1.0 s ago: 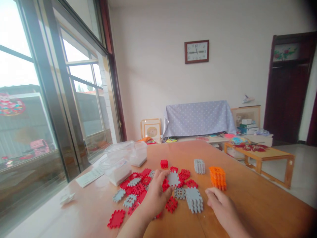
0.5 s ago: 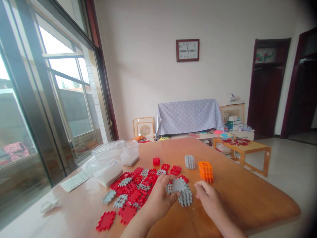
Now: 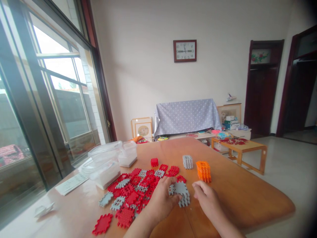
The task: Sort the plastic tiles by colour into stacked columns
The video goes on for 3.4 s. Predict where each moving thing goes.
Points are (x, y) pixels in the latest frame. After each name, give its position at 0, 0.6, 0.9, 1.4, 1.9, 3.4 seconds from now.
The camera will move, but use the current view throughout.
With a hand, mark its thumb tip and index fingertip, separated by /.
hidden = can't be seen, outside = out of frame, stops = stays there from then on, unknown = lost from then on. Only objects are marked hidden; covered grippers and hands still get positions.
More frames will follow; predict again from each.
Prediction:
grey plastic tile: (122, 183) (122, 183) (122, 183) (122, 184) (126, 180) (178, 185)
left hand: (179, 199)/(179, 184) (179, 199)/(179, 186) (162, 191)/(162, 183) (126, 185)/(120, 182) (126, 186)/(125, 175) (173, 187)/(170, 177)

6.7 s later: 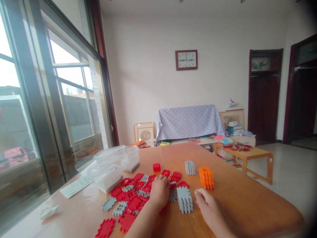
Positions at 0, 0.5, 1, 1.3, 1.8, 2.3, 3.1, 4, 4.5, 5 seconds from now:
grey plastic tile: hidden (168, 176) (173, 179) (177, 178) (184, 190) stops
left hand: (168, 186)/(171, 187) (167, 179)/(165, 179) (169, 180)/(168, 182) (167, 176)/(169, 181) (169, 177)/(171, 183) (170, 182)/(169, 185) (169, 195)/(173, 188) (176, 177)/(178, 173) (184, 187)/(180, 180) (163, 181)/(165, 180)
right hand: (195, 192)/(196, 201) (201, 191)/(199, 191) (176, 185)/(173, 170) (179, 184)/(176, 171) (187, 195)/(183, 184) (191, 185)/(189, 184) (188, 178)/(192, 188) (190, 174)/(189, 182) (190, 173)/(190, 184) unknown

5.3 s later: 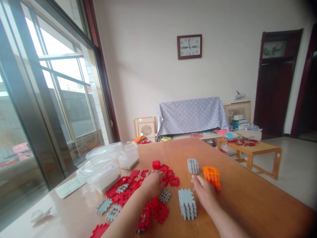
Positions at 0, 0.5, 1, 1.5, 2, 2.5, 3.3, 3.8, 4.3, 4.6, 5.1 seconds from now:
grey plastic tile: hidden hidden hidden hidden hidden (141, 189) (143, 188) (150, 189) (151, 189) (153, 188) (155, 190)
left hand: (163, 184)/(165, 182) (151, 178)/(154, 176) (149, 189)/(145, 176) (145, 184)/(147, 179) (143, 172)/(143, 168) (137, 195)/(140, 189) (136, 190)/(139, 187) (143, 190)/(146, 179) (146, 191)/(149, 182) (150, 187)/(152, 182) (152, 198)/(155, 186)
right hand: (193, 176)/(193, 186) (193, 177)/(193, 187) (192, 179)/(194, 189) (191, 181)/(196, 192) stops

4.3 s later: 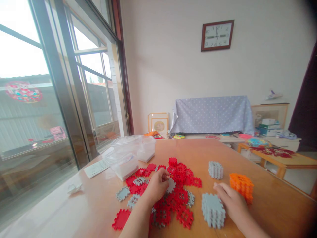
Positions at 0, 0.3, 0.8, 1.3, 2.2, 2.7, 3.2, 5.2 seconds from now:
grey plastic tile: (170, 185) (173, 185) (175, 187) (174, 186) (211, 196) (213, 199) stops
left hand: (166, 186)/(169, 178) (171, 183)/(172, 178) (173, 194)/(175, 183) (169, 193)/(173, 182) (211, 209)/(205, 187) (215, 215)/(209, 193) (203, 211)/(199, 194) (154, 178)/(154, 177)

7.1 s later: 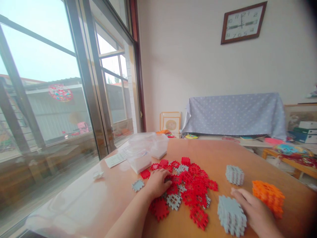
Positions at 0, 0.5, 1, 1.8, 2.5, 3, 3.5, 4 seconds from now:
left hand: (171, 183)/(172, 178) (181, 196)/(178, 176) (169, 177)/(171, 174) (161, 169)/(163, 165) (217, 215)/(215, 197) (201, 195)/(203, 188) (218, 186)/(213, 181) (208, 191)/(212, 185)

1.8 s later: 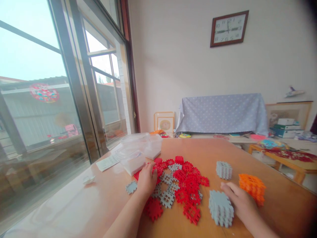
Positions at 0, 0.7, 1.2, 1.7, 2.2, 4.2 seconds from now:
grey plastic tile: (220, 199) (220, 199) (220, 199) (220, 199) (220, 199) (216, 187)
stack of solid grey tiles: (221, 209) (221, 209) (221, 209) (221, 209) (221, 209) (217, 194)
left hand: (155, 170)/(157, 165) (208, 211)/(207, 193) (194, 192)/(196, 185) (209, 182)/(205, 178) (200, 188)/(204, 182) (218, 211)/(210, 179)

